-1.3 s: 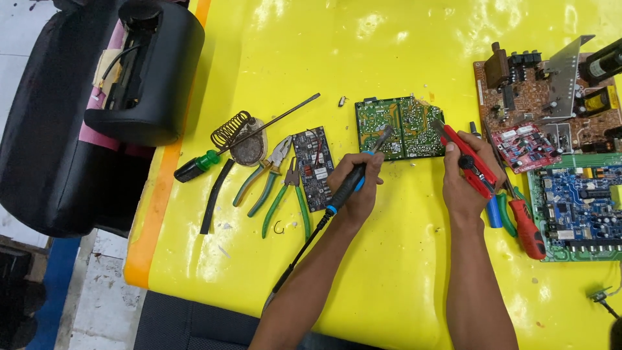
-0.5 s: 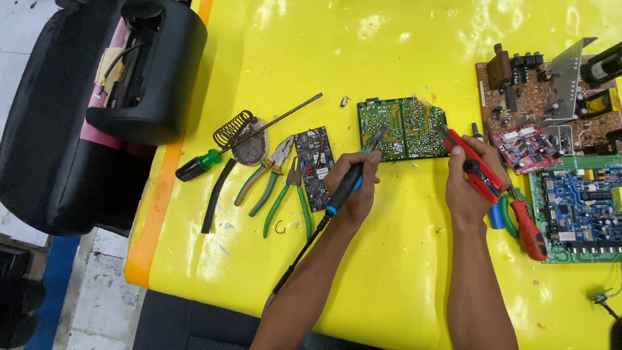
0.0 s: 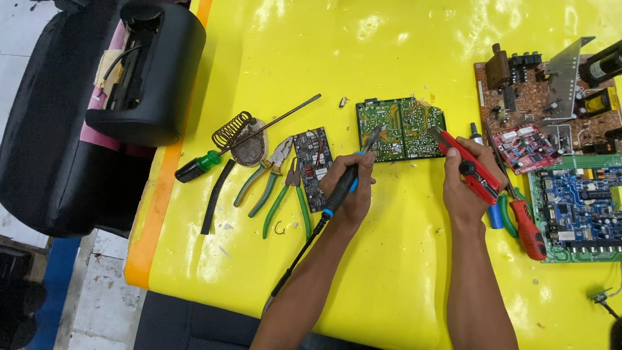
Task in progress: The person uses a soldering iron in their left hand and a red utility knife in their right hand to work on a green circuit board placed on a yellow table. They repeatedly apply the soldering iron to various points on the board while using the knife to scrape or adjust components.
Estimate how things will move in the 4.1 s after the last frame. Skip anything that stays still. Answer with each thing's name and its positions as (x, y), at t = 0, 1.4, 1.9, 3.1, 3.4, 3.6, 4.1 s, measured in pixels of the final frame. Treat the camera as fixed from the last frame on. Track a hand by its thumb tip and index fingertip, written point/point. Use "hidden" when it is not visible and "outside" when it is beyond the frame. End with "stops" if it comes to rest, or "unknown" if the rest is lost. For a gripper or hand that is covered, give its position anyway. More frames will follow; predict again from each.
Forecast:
left hand: (369, 157)/(368, 162) (359, 161)/(361, 171) (373, 166)/(371, 180) stops

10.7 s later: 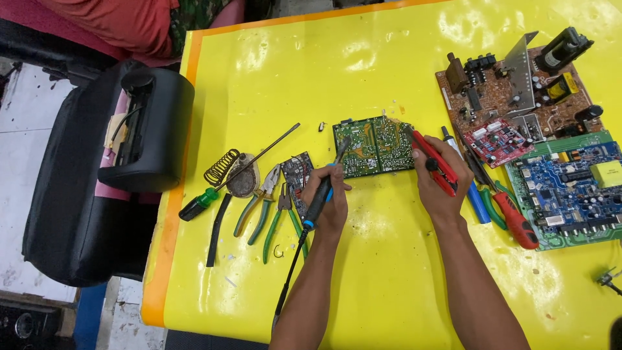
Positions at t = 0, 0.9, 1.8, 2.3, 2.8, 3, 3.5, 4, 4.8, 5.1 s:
black and blue soldering iron: (324, 189) (325, 189) (327, 191) (328, 197) stops
red utility knife: (433, 160) (432, 161) (429, 164) (436, 168) (437, 168) (437, 169) (441, 165) (447, 172) stops
left hand: (335, 170)/(341, 173) (339, 169)/(343, 173) (341, 172)/(346, 176) (344, 176)/(348, 181) (347, 179)/(353, 189) (343, 178)/(350, 186) stops
right hand: (416, 152)/(426, 138) (413, 153)/(423, 138) (411, 156)/(421, 140) (418, 156)/(424, 144) (419, 156)/(424, 144) (420, 156)/(424, 145) (425, 153)/(431, 143) (428, 160)/(433, 149) stops

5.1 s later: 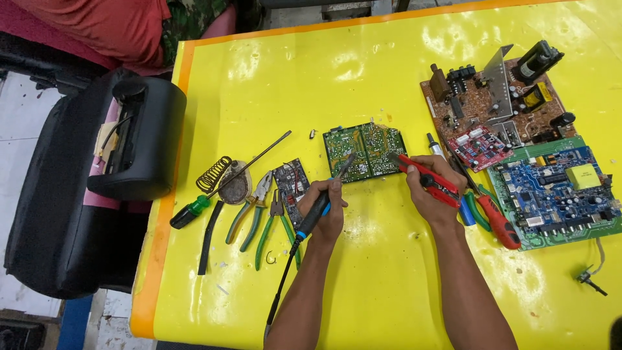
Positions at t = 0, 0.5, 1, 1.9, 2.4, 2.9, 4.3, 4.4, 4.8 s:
red utility knife: (430, 179) (430, 179) (429, 176) (422, 172) (421, 176) (419, 177) (416, 171) stops
left hand: (333, 182)/(341, 189) (335, 185)/(341, 193) (323, 180)/(332, 183) (322, 178)/(331, 180) (323, 178)/(331, 182) (329, 179)/(335, 185) (322, 178)/(331, 182) stops
right hand: (414, 165)/(415, 158) (416, 164)/(418, 156) (417, 163)/(417, 154) (404, 164)/(409, 153) (404, 167)/(409, 155) (402, 167)/(406, 155) (400, 168)/(408, 150) (397, 169)/(406, 150) (393, 170)/(401, 150)

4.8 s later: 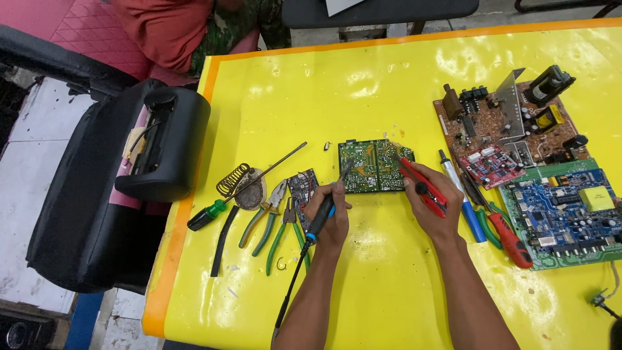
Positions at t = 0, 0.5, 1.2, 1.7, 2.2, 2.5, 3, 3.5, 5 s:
black and blue soldering iron: (327, 206) (329, 206) (329, 207) (328, 206) (330, 207) (335, 206) (335, 206) (336, 208) (341, 209)
left hand: (336, 187)/(344, 190) (341, 187)/(348, 192) (340, 186)/(346, 189) (339, 187)/(346, 190) (343, 187)/(349, 191) (348, 188)/(354, 194) (344, 188)/(353, 192) (349, 188)/(354, 192) (350, 191)/(358, 194)

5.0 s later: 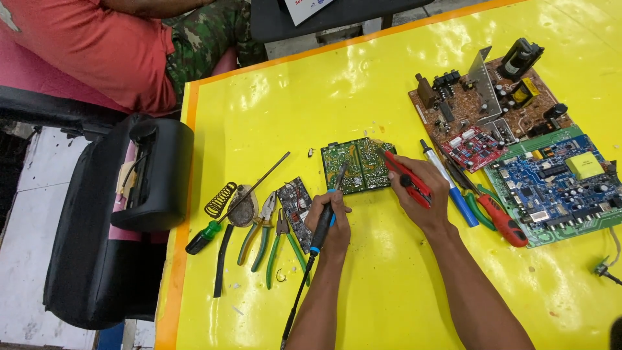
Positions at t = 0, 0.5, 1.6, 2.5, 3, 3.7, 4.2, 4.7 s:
black and blue soldering iron: (327, 215) (327, 214) (320, 213) (321, 215) (331, 221) (341, 223) stops
red utility knife: (407, 177) (407, 178) (420, 179) (407, 182) (415, 183) (419, 180) (417, 179) (413, 178)
left hand: (333, 195)/(341, 197) (334, 194)/(342, 198) (325, 193)/(333, 193) (330, 194)/(337, 200) (345, 198)/(352, 206) (359, 201)/(362, 208) stops
right hand: (392, 176)/(396, 156) (392, 175)/(395, 158) (406, 173)/(407, 160) (392, 177)/(394, 162) (400, 176)/(401, 164) (405, 172)/(406, 161) (401, 173)/(404, 162) (399, 171)/(400, 160)

